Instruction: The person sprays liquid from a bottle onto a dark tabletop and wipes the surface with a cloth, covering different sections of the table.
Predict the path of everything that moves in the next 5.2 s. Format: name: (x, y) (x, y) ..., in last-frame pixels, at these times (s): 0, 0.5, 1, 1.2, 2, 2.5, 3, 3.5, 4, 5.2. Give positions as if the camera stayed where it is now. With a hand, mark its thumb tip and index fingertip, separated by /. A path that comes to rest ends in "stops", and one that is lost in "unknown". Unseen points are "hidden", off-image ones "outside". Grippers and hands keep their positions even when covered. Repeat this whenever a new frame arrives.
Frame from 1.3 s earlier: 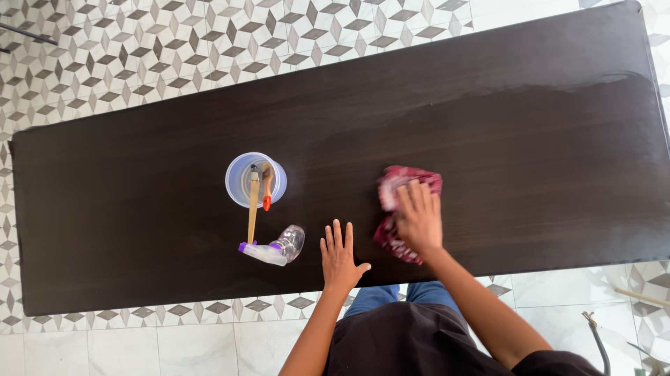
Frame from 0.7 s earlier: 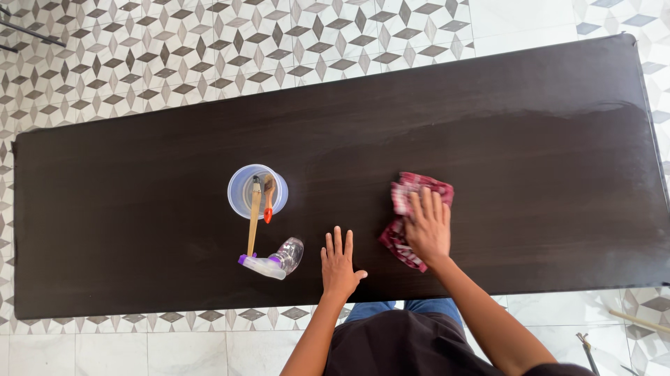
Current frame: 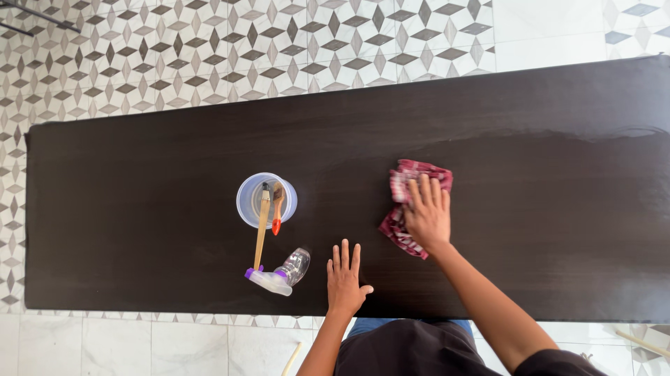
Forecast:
red and white patterned cloth: (417, 206) (430, 195) (417, 228) (449, 201) (463, 242) (445, 289) (401, 284) (444, 271) (462, 291) (435, 269)
left hand: (372, 288)/(356, 244) (373, 288)/(358, 243) (372, 288)/(357, 243) (371, 288)/(356, 243) (369, 290)/(354, 246) (369, 291)/(353, 247) (367, 290)/(351, 247) (380, 293)/(362, 250) (383, 295)/(366, 253) (387, 294)/(369, 254)
right hand: (405, 207)/(412, 181) (420, 196)/(425, 170) (413, 229)/(412, 202) (438, 200)/(446, 175) (451, 240)/(463, 216) (448, 299)/(444, 269) (397, 293)/(395, 266) (434, 272)/(442, 246) (462, 305)/(457, 273) (429, 274)/(424, 247)

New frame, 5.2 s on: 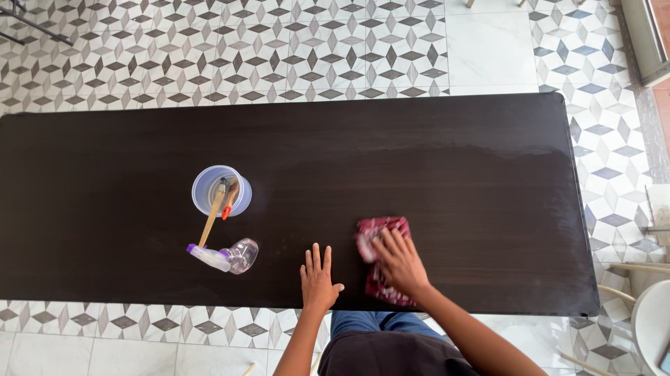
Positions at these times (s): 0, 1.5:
red and white patterned cloth: (385, 259) (392, 241)
right hand: (380, 264)/(376, 239) (384, 244)/(386, 219)

